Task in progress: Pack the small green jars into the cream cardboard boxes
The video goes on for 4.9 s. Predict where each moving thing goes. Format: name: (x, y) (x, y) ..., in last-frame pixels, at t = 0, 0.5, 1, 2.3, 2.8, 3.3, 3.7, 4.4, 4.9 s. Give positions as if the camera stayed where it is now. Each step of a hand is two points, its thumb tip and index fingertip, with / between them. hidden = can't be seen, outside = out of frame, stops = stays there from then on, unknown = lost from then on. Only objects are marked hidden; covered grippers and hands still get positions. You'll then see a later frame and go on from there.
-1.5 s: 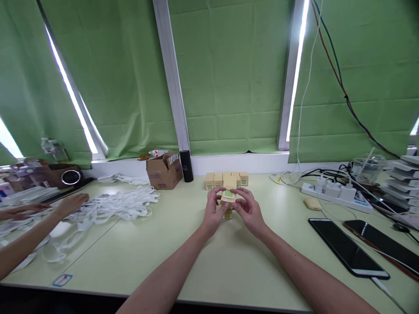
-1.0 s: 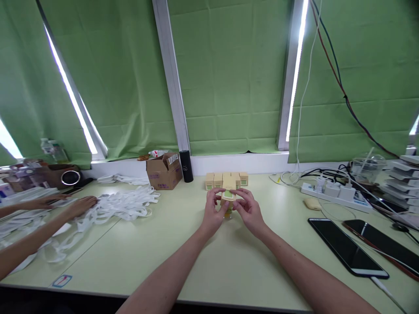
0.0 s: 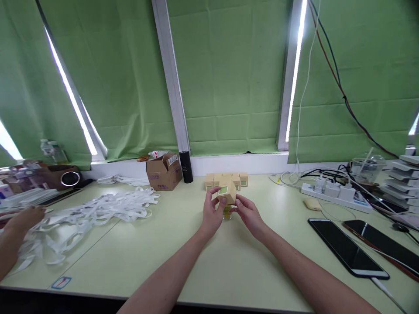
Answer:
cream cardboard box: (227, 194) (229, 191) (227, 197) (218, 202) (223, 208) (223, 209) (230, 214) (233, 217) (233, 218)
small green jar: (227, 213) (227, 213) (227, 213) (233, 209) (239, 206) (241, 200) (241, 190) (237, 196) (233, 203)
left hand: (225, 196)/(220, 190) (223, 197)/(227, 197) (224, 198)/(220, 187) (216, 205)/(210, 192) (220, 207)/(214, 194) (218, 198)/(222, 195) (226, 202)/(227, 196) (223, 206)/(228, 196) (222, 208)/(228, 197)
right hand: (236, 199)/(229, 194) (235, 200)/(234, 184) (230, 208)/(236, 187) (238, 213)/(236, 198) (244, 210)/(242, 198) (244, 204)/(243, 192) (242, 196)/(246, 184) (239, 201)/(241, 189) (238, 210)/(234, 197)

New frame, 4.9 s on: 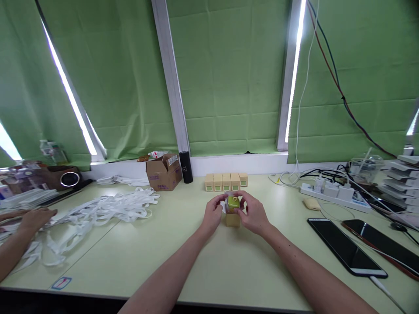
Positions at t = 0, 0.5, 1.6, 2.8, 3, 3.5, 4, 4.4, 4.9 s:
left hand: (222, 208)/(228, 197) (223, 208)/(229, 196) (224, 206)/(228, 197) (228, 209)/(229, 197) (228, 209)/(228, 199) (226, 210)/(228, 205) (223, 207)/(226, 205) (225, 212)/(228, 212) (224, 214)/(227, 214)
right hand: (238, 210)/(234, 198) (235, 210)/(232, 207) (240, 198)/(234, 198) (235, 205)/(237, 198) (235, 205)/(236, 199) (239, 205)/(236, 200) (237, 206)/(237, 207) (238, 210)/(237, 212) (239, 211)/(238, 214)

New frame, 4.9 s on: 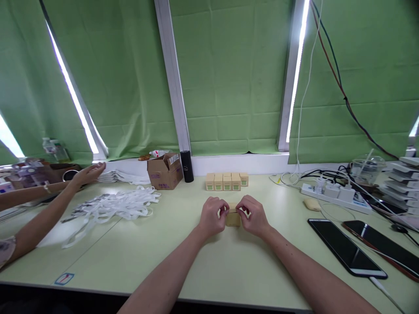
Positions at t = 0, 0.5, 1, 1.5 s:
left hand: (225, 213)/(227, 213) (226, 213)/(227, 215) (222, 206)/(227, 202) (219, 207)/(225, 204)
right hand: (239, 211)/(239, 213) (241, 213)/(241, 216) (241, 216)/(237, 206) (243, 210)/(243, 203)

